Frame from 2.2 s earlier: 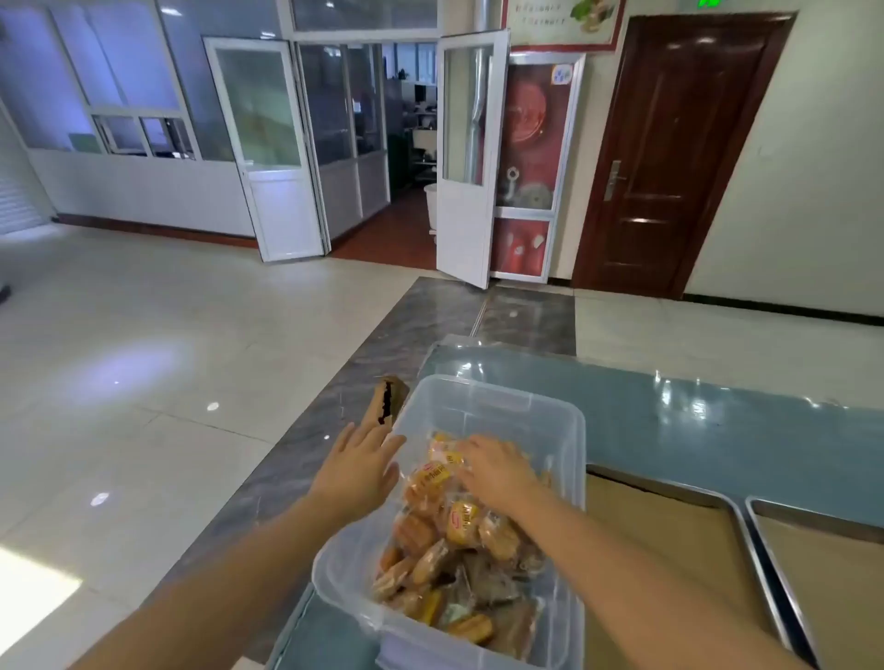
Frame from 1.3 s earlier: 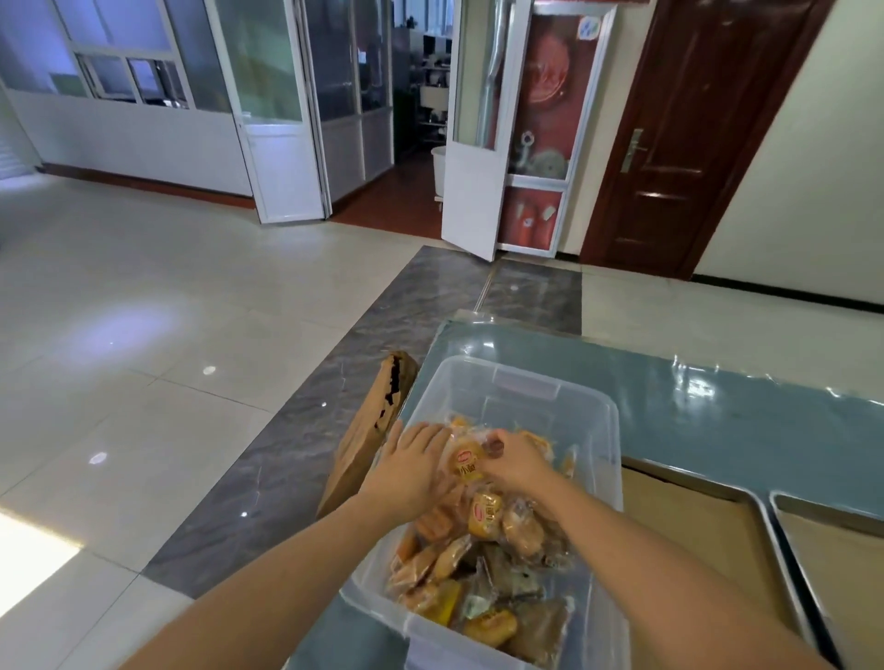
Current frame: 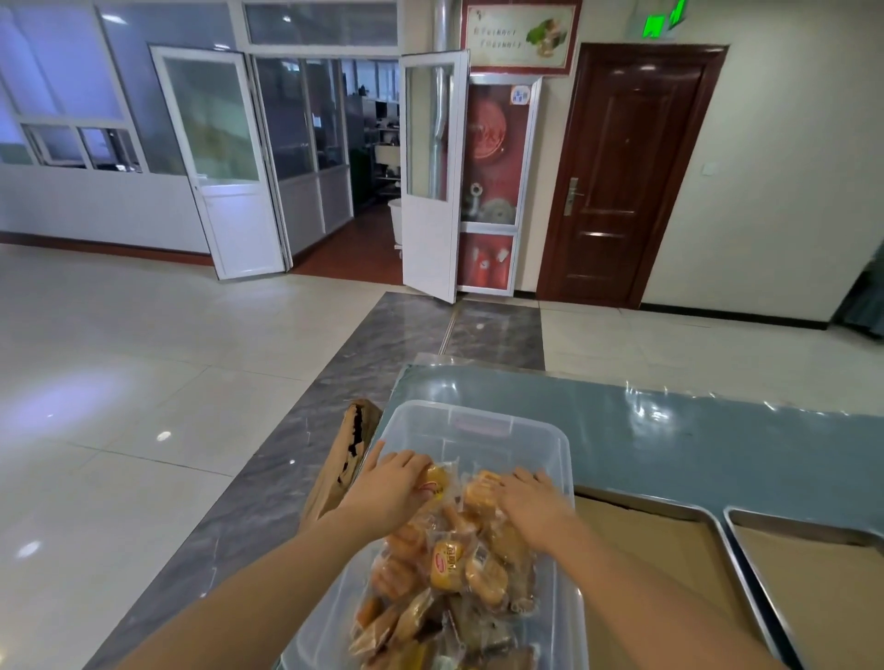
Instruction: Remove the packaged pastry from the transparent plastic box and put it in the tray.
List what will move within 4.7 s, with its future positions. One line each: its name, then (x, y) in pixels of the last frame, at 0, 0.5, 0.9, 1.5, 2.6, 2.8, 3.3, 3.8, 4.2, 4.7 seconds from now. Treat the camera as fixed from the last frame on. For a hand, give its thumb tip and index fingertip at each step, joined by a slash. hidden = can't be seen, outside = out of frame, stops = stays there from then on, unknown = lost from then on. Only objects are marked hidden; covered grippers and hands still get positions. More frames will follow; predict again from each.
wrapped yellow pastry: (434, 481) (492, 520) (426, 492) (402, 509) (485, 463) (587, 472) outside outside outside outside
wrapped yellow pastry: hidden (497, 479) (421, 460) (392, 477) (468, 432) (575, 437) outside outside outside outside
wrapped golden pastries: (467, 569) (467, 569) (467, 569) (457, 562) (568, 451) (685, 466) outside outside outside outside
left hand: (432, 483)/(432, 464) (496, 537)/(501, 497) (427, 501)/(427, 469) (401, 521)/(402, 490) (486, 479)/(475, 444) (587, 486)/(576, 439) outside/(879, 538) outside outside outside
right hand: (514, 507)/(494, 483) (502, 477)/(512, 483) (506, 512)/(504, 523) (474, 589)/(477, 566) (559, 479)/(572, 464) (669, 491)/(684, 470) outside outside outside outside

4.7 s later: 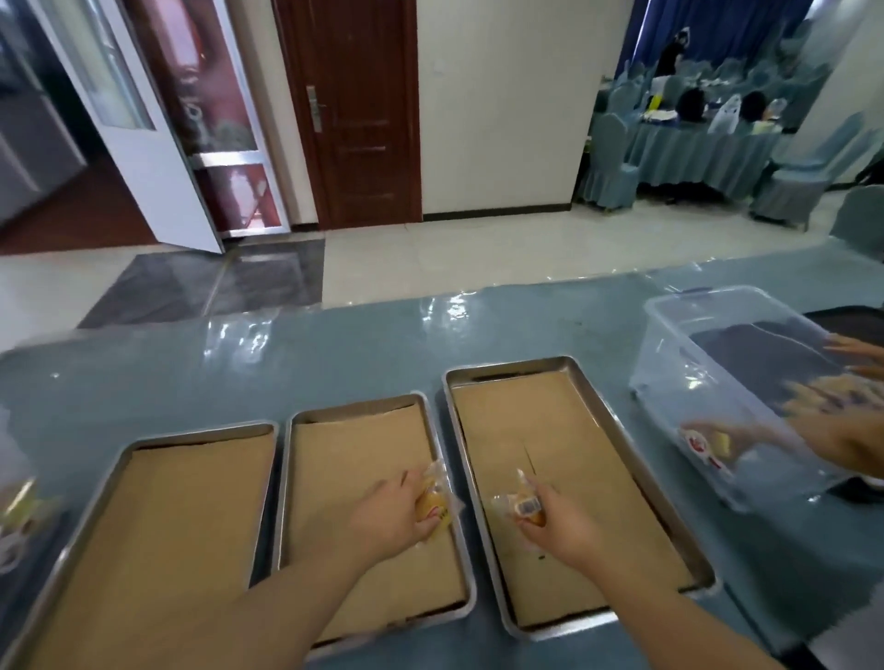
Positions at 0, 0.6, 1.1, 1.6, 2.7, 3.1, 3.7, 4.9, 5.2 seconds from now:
wrapped yellow pastry: (432, 507) (509, 545) (562, 583) (553, 590) hidden hidden hidden hidden hidden
wrapped yellow pastry: (432, 483) (500, 519) (557, 556) (534, 562) hidden hidden hidden hidden hidden
wrapped golden pastries: (524, 506) (568, 532) (574, 580) (580, 568) stops
left hand: (441, 515)/(427, 460) (512, 551)/(493, 498) (580, 603)/(542, 539) (488, 561)/(460, 527) (45, 602)/(15, 650) outside outside outside outside
right hand: (511, 520)/(517, 477) (570, 551)/(563, 498) (591, 600)/(566, 541) (536, 521)/(529, 518) (164, 536)/(174, 552) outside outside outside outside

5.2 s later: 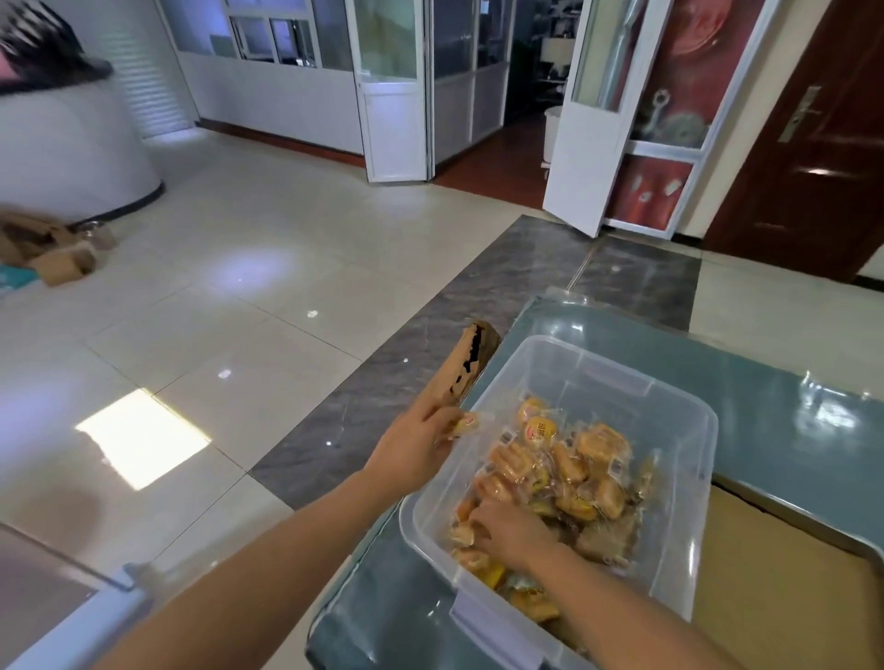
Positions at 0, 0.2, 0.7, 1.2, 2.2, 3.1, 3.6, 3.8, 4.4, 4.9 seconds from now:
wrapped golden pastry: (463, 423) (463, 423) (538, 426) (513, 372) (499, 376) (617, 401) outside outside outside outside
wrapped golden pastry: (464, 532) (471, 513) (569, 429) (530, 399) (514, 403) (629, 432) outside outside outside outside
wrapped pastry with barcode: (568, 463) (568, 463) (568, 463) (568, 463) (573, 454) (706, 433) outside outside outside outside
left hand: (462, 439)/(465, 410) (462, 437)/(464, 414) (542, 458)/(546, 438) (510, 410)/(517, 382) (502, 420)/(502, 396) (606, 439)/(613, 413) outside outside outside outside
right hand: (475, 529)/(474, 527) (489, 503)/(487, 501) (589, 432)/(586, 436) (579, 434)/(571, 425) (570, 446)/(578, 430) (690, 439)/(703, 433) outside outside outside outside

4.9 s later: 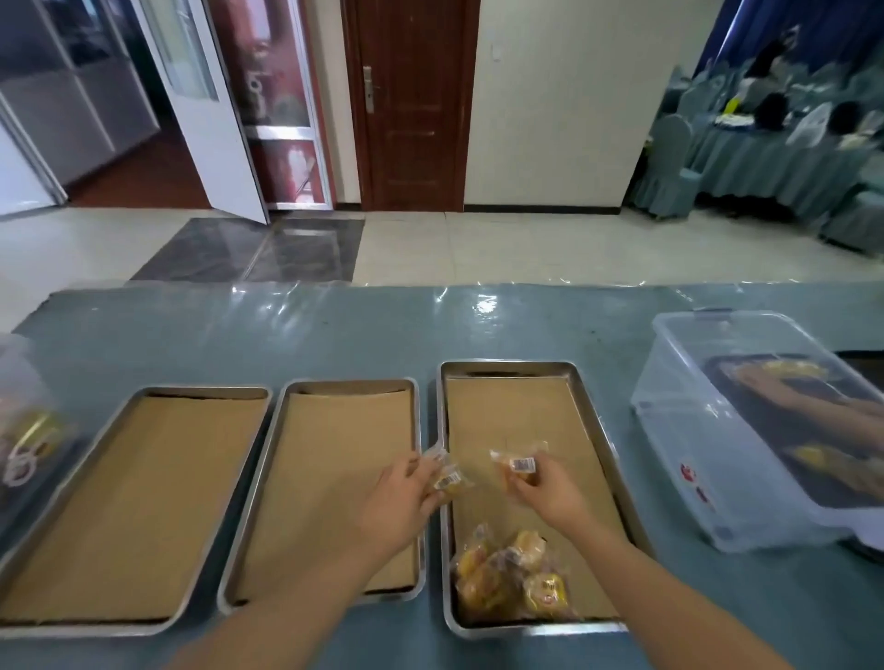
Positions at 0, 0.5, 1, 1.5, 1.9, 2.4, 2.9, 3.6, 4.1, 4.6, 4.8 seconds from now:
wrapped golden pastry: (434, 461) (536, 497) (612, 555) (599, 555) (587, 555) hidden hidden hidden hidden hidden hidden
wrapped golden pastry: (447, 479) (540, 516) (619, 581) hidden hidden hidden hidden hidden hidden hidden hidden
wrapped pastry with barcode: (519, 467) (611, 517) (646, 554) (640, 563) (640, 563) hidden hidden hidden hidden hidden hidden
left hand: (444, 494)/(443, 460) (535, 526)/(535, 464) (620, 597)/(586, 544) (535, 540)/(522, 512) (357, 534)/(362, 515) (155, 556)/(153, 569) outside outside outside outside outside
right hand: (504, 476)/(513, 473) (595, 524)/(603, 518) (624, 550)/(623, 527) (579, 491)/(572, 486) (426, 500)/(426, 498) (247, 516)/(251, 529) outside/(9, 459) outside outside outside outside

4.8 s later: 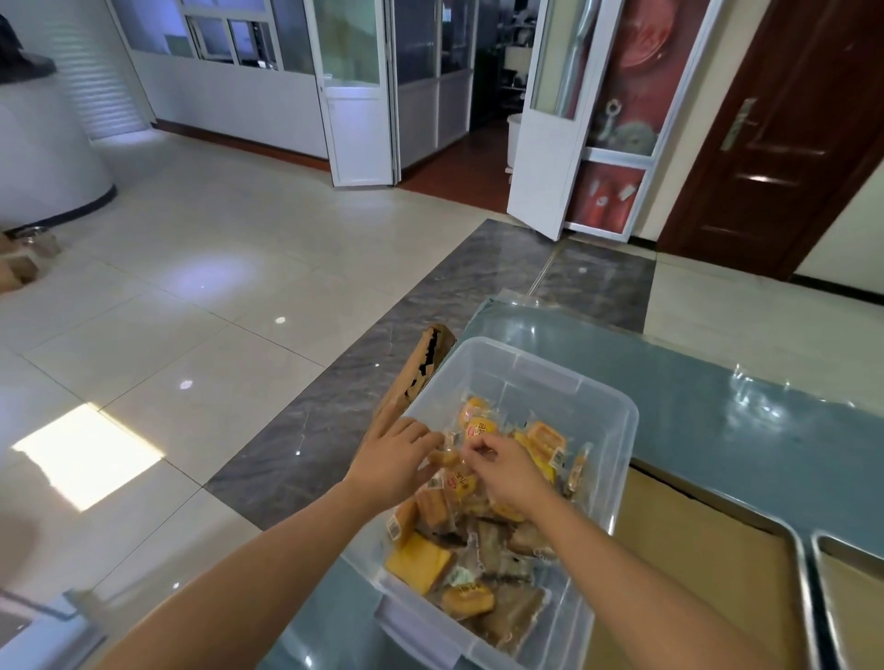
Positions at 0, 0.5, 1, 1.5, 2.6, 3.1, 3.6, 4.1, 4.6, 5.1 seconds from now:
wrapped golden pastry: (445, 457) (418, 418) (428, 433) (484, 411) (455, 431) (455, 426) (466, 432) (615, 441) outside outside
wrapped golden pastry: (432, 508) (430, 496) (458, 477) (508, 438) (446, 398) (445, 395) (454, 400) (594, 407) outside outside
wrapped golden pastry: (502, 464) (502, 464) hidden hidden (504, 459) (496, 467) (520, 450) (675, 451) outside outside
left hand: (438, 463)/(442, 443) (416, 429)/(408, 406) (422, 444)/(422, 427) (497, 472)/(511, 442) (453, 439)/(454, 418) (455, 432)/(454, 413) (457, 443)/(457, 418) (606, 454)/(591, 419) outside outside
right hand: (462, 449)/(459, 457) (434, 480)/(436, 462) (476, 466)/(477, 463) (527, 442)/(519, 438) (526, 462)/(518, 446) (496, 474)/(490, 471) (524, 437)/(521, 440) (682, 449)/(680, 441) outside outside

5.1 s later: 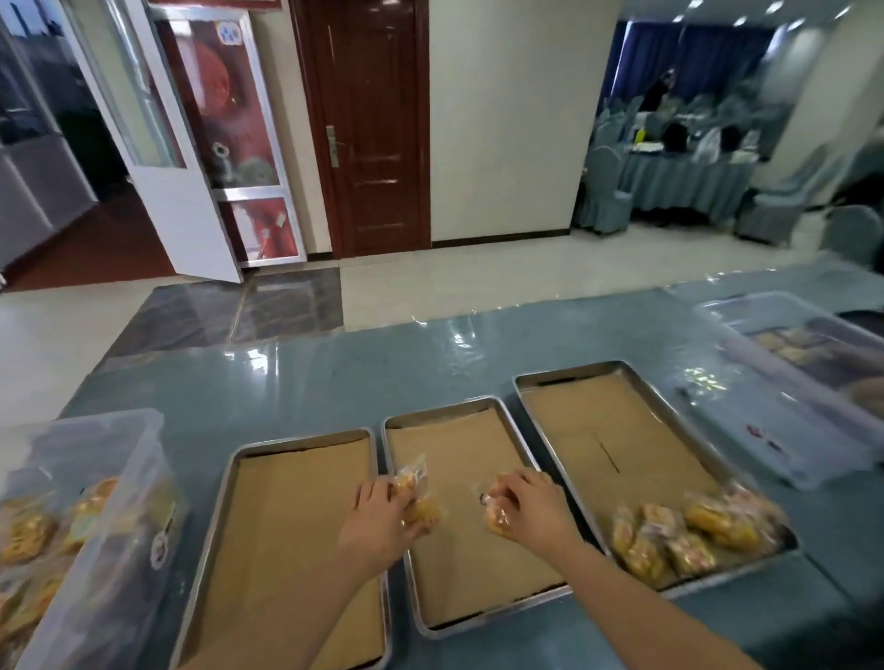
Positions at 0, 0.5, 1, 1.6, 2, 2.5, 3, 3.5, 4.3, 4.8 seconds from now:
wrapped golden pastry: (423, 512) (548, 484) (638, 478) hidden hidden hidden hidden hidden hidden hidden
wrapped golden pastry: (406, 481) (531, 458) (625, 455) hidden hidden hidden hidden hidden hidden hidden
wrapped golden pastry: (497, 508) (614, 480) (664, 469) (606, 475) hidden hidden hidden hidden hidden hidden
left hand: (429, 524)/(417, 491) (552, 493)/(538, 470) (637, 479)/(625, 444) (569, 481)/(546, 454) (407, 517)/(399, 499) (285, 484)/(272, 519) (107, 465)/(97, 486) outside outside outside
right hand: (500, 500)/(497, 494) (616, 474)/(610, 472) (666, 461)/(663, 458) (601, 450)/(589, 428) (458, 484)/(453, 462) (342, 463)/(351, 473) (168, 449)/(185, 459) outside outside outside

